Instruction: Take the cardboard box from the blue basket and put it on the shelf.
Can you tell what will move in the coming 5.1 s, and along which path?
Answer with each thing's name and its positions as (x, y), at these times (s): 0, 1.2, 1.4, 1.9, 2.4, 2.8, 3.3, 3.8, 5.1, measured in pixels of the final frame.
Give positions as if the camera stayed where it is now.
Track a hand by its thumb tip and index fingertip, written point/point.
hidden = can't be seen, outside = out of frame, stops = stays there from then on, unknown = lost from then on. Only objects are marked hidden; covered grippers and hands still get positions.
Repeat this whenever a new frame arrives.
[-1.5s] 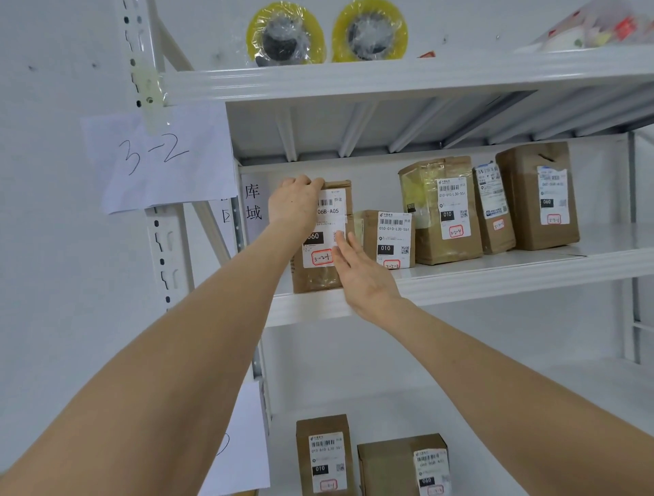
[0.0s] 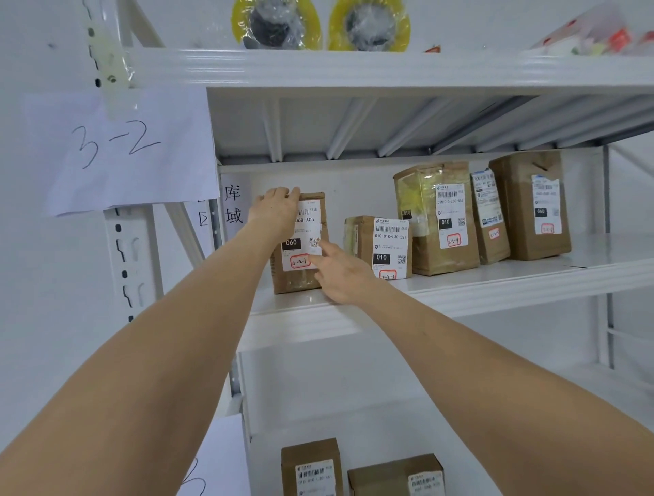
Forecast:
left hand: (285, 222)/(294, 185) outside outside outside outside outside outside outside outside
right hand: (320, 275)/(308, 256) outside outside outside outside outside outside outside outside

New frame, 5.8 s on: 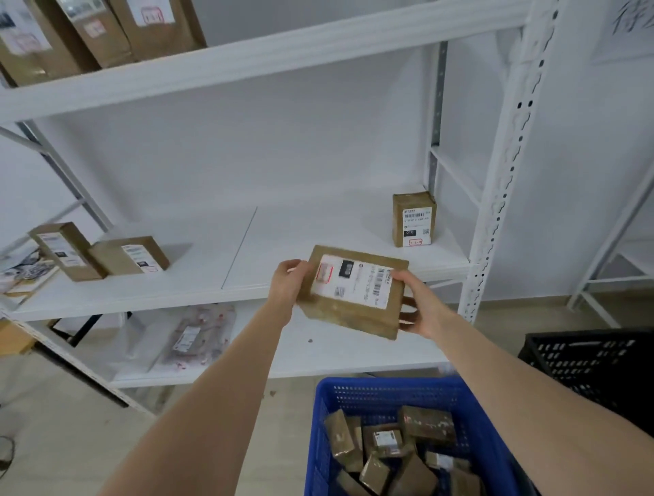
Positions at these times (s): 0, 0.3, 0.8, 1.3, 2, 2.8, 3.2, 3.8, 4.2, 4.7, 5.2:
flat cardboard box with 010 label: (353, 291) (323, 314) (301, 272) (308, 235) (307, 160) outside outside outside outside outside outside
left hand: (309, 265)/(305, 262) (331, 287)/(314, 270) (291, 245)/(288, 260) (287, 255)/(292, 247) (285, 190)/(282, 175) outside outside outside outside (282, 5)/outside (263, 6)/(261, 2)
right hand: (386, 275)/(387, 282) (331, 278)/(341, 261) (335, 253)/(354, 261) (325, 269)/(323, 268) (328, 201)/(338, 198) outside outside outside outside outside (326, 12)/(324, 4)

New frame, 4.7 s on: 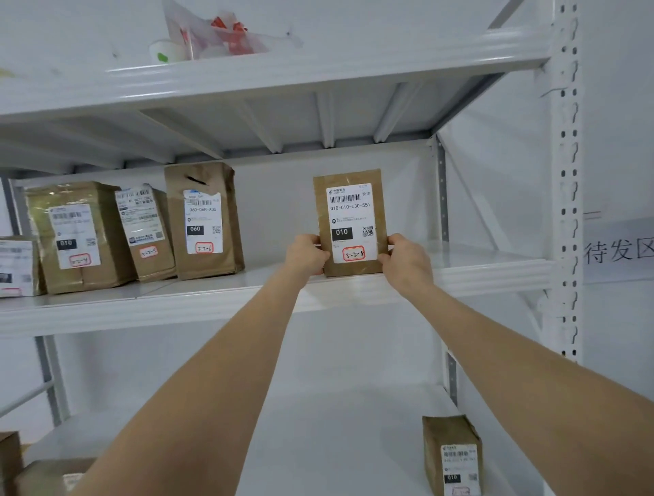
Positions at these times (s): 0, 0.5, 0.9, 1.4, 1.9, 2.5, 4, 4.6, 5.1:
flat cardboard box with 010 label: (352, 223) (324, 226) (326, 226) (328, 226) (328, 227) (328, 228) (320, 226) stops
left hand: (323, 256)/(329, 246) (307, 256)/(303, 250) (304, 249)/(298, 240) (305, 251)/(292, 238) (303, 196)/(315, 160) (304, 207)/(315, 170) (304, 220)/(310, 190) (300, 246)/(310, 220) (313, 321)/(325, 290)
right hand: (384, 253)/(385, 245) (363, 265)/(359, 256) (354, 251)/(360, 249) (355, 257)/(362, 245) (348, 257)/(335, 219) (343, 256)/(334, 234) (328, 243)/(328, 228) (335, 262)/(333, 241) (346, 319)/(342, 286)

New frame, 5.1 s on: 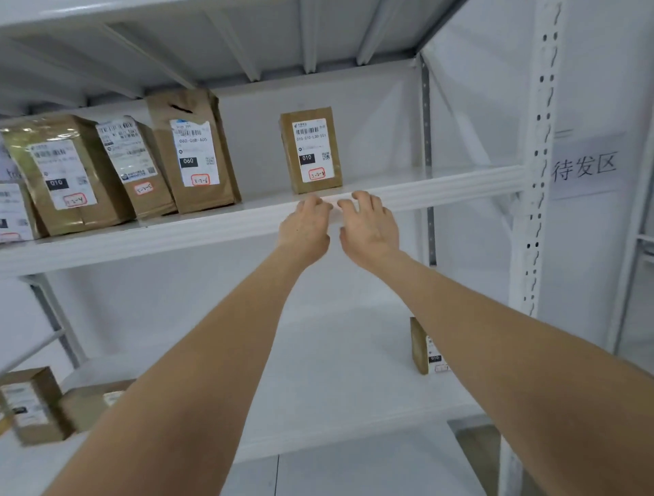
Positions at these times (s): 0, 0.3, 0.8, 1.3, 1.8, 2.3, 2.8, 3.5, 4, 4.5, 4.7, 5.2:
long cardboard box with 060 label and torn red tape: hidden outside outside outside outside outside outside outside (424, 477) (405, 451) (401, 438) (382, 365)
left hand: (318, 230)/(325, 202) (336, 322)/(344, 292) (380, 481)/(384, 445) outside outside outside outside outside (397, 448)/(392, 458) (390, 422)/(393, 435) (383, 411)/(387, 422) (373, 345)/(371, 350)
right hand: (348, 225)/(342, 197) (361, 316)/(358, 290) (401, 479)/(411, 442) outside outside outside outside outside (428, 464)/(427, 471) (413, 436)/(413, 436) (408, 422)/(410, 422) (392, 350)/(394, 350)

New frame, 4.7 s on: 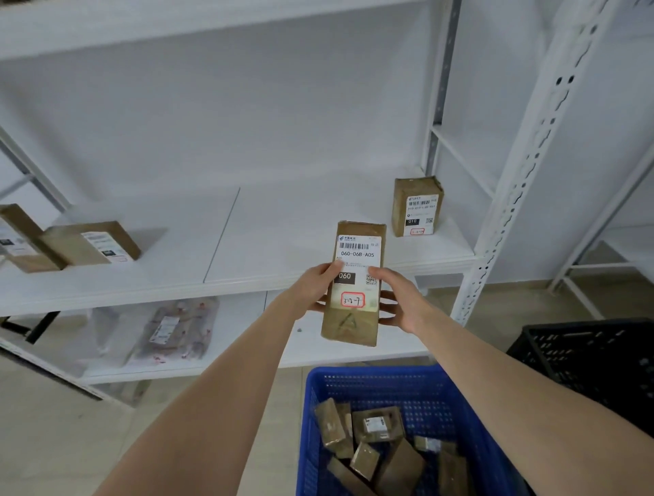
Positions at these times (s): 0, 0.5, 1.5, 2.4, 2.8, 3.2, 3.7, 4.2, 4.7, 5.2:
long cardboard box with 060 label and torn red tape: (355, 283) (342, 215) outside outside outside outside outside outside outside outside
left hand: (342, 260)/(347, 271) (334, 191)/(335, 200) outside outside outside outside outside outside outside outside
right hand: (366, 272)/(369, 273) (354, 199)/(360, 202) (297, 54)/outside outside outside outside outside outside outside outside

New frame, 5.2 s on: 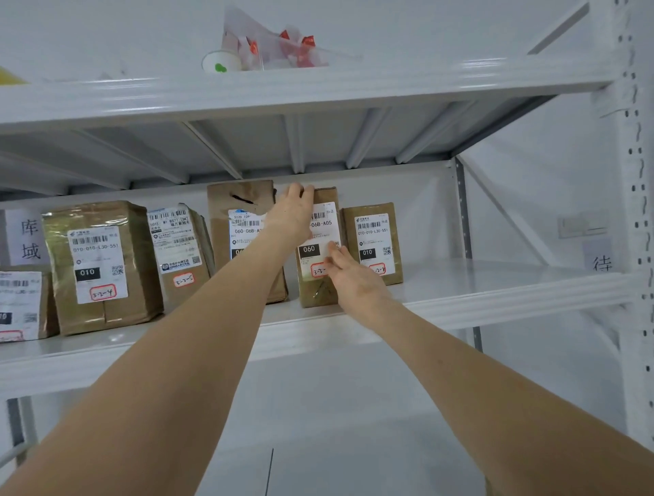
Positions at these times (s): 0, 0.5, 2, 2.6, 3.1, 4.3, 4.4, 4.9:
left hand: (309, 233)/(309, 184) (308, 235)/(307, 189) (304, 234)/(307, 187) (300, 247)/(306, 212) (349, 401)/(356, 358) outside outside outside
right hand: (350, 281)/(324, 252) (340, 276)/(322, 257) (335, 275)/(322, 258) (351, 276)/(343, 247) (401, 407)/(384, 365) outside outside outside

